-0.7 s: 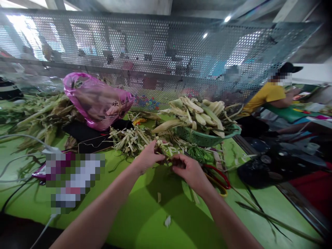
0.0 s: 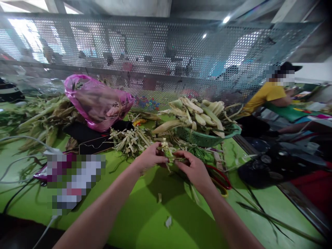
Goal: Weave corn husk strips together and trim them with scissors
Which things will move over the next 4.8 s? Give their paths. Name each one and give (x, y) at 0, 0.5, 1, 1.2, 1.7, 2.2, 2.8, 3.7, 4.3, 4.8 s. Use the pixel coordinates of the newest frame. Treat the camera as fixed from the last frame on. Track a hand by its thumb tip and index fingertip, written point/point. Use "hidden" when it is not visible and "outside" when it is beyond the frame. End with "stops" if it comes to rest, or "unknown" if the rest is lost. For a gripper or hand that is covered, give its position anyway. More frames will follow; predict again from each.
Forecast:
small woven corn husk piece: (167, 152) (169, 152) (174, 155) (175, 155) (171, 151) (170, 150) (173, 153) stops
left hand: (171, 161)/(169, 149) (175, 161)/(169, 151) (172, 169)/(177, 150) (172, 168)/(178, 150) (173, 157)/(168, 145) (173, 155)/(169, 146) (176, 164)/(174, 149) (179, 161)/(179, 162) (177, 158)/(174, 161) (176, 154)/(173, 158)
right hand: (176, 160)/(175, 156) (175, 158)/(174, 160) (176, 157)/(175, 157) (177, 156)/(176, 159) (174, 159)/(176, 160) (175, 159)/(176, 161) (177, 156)/(177, 156) (178, 155)/(179, 159) (180, 154)/(177, 156) (177, 157)/(178, 157)

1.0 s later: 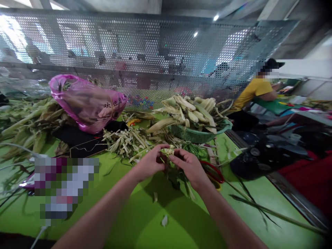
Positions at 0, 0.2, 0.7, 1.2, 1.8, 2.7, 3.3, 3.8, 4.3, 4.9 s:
left hand: (167, 167)/(171, 148) (166, 167)/(172, 148) (167, 156)/(162, 143) (166, 153)/(163, 144) (170, 162)/(168, 147) (173, 160)/(173, 160) (171, 156)/(168, 159) (170, 152)/(167, 156) (171, 155)/(166, 157) (173, 160)/(169, 160)

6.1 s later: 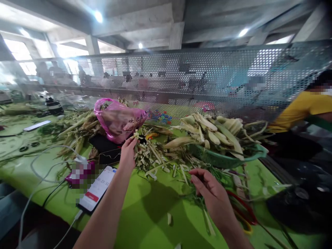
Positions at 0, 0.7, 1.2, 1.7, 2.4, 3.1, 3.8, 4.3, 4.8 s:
small woven corn husk piece: (137, 138) (149, 148) hidden hidden hidden hidden hidden hidden hidden
broad pale corn husk leaf: hidden hidden (241, 136) (248, 146) (239, 88) (205, 172) (175, 169) (180, 158) (180, 159)
scissors with red and yellow handles: (239, 209) (239, 209) (239, 209) (239, 209) (239, 209) (239, 209) (239, 209) (222, 198) (250, 206)
left hand: (139, 138)/(138, 137) (151, 150)/(150, 140) (208, 135)/(211, 128) (237, 142)/(248, 145) (225, 92)/(224, 88) (199, 181)/(218, 181) (182, 163)/(181, 162) (179, 168)/(181, 161) (177, 167)/(178, 163)
right hand: (192, 176)/(190, 174) (192, 184)/(190, 181) (196, 196)/(191, 188) (203, 201)/(199, 192) (204, 193)/(199, 184) (212, 177)/(200, 169) (199, 178)/(193, 173) (237, 212)/(224, 191) (240, 201)/(233, 182)

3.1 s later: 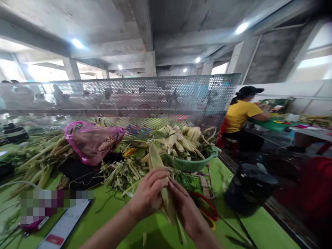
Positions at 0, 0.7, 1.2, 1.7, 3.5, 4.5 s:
broad pale corn husk leaf: (161, 178) (141, 181) (148, 170) (147, 171) (137, 174) (147, 178)
scissors with red and yellow handles: (204, 208) (204, 208) (188, 200) (199, 201) (186, 202) (186, 202)
left hand: (161, 188)/(172, 185) (149, 174)/(149, 173) (149, 179)/(151, 172) (147, 179)/(149, 174) (139, 167)/(143, 166) (150, 185)/(150, 181)
right hand: (170, 182)/(163, 176) (164, 185)/(161, 182) (200, 210)/(190, 193) (193, 199)/(191, 183) (143, 192)/(144, 188) (155, 187)/(156, 190)

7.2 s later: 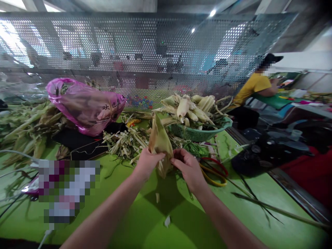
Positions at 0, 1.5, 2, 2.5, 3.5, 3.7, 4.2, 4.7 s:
broad pale corn husk leaf: (160, 145) (155, 143) (155, 142) (164, 146) (166, 147) (161, 147) (143, 140) (165, 148)
bunch of narrow corn husk strips: hidden (170, 158) (189, 148) (177, 148) (172, 154) (172, 157) (228, 168) (170, 151)
left hand: (166, 154)/(165, 151) (160, 148)/(159, 145) (159, 148)/(157, 144) (167, 155)/(166, 153) (168, 155)/(167, 153) (165, 151)/(163, 151) (147, 141)/(146, 138) (165, 152)/(163, 149)
right hand: (170, 158)/(171, 156) (174, 158)/(174, 161) (185, 156)/(185, 156) (170, 156)/(176, 154) (169, 157)/(169, 156) (168, 159)/(167, 159) (220, 158)/(221, 162) (165, 156)/(167, 157)

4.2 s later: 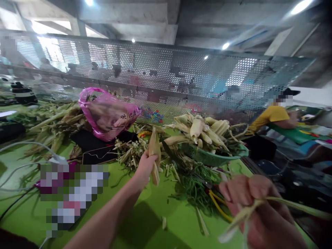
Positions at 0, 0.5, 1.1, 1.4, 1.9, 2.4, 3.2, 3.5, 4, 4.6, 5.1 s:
broad pale corn husk leaf: (155, 154) (177, 166) (177, 168) (177, 168) (178, 171) (177, 168) (166, 161) (171, 164) (175, 166) stops
bunch of narrow corn husk strips: (255, 205) (183, 171) (184, 172) (184, 172) (185, 170) (183, 171) (195, 179) (182, 174) (183, 179) stops
left hand: (159, 156)/(157, 152) (176, 171)/(175, 167) (179, 173)/(178, 169) (178, 174)/(179, 171) (177, 174)/(180, 171) (175, 174)/(178, 171) (173, 165)/(170, 160) (178, 173)/(177, 169) (177, 174)/(179, 171) (176, 176)/(179, 171) (175, 175)/(178, 170)
right hand: (246, 192)/(245, 196) (178, 176)/(178, 177) (182, 175)/(182, 176) (181, 176)/(182, 177) (180, 176)/(180, 176) (178, 177)/(180, 177) (193, 182)/(192, 178) (179, 176)/(179, 176) (182, 176)/(185, 174) (181, 177)/(180, 176) (178, 179)/(175, 174)

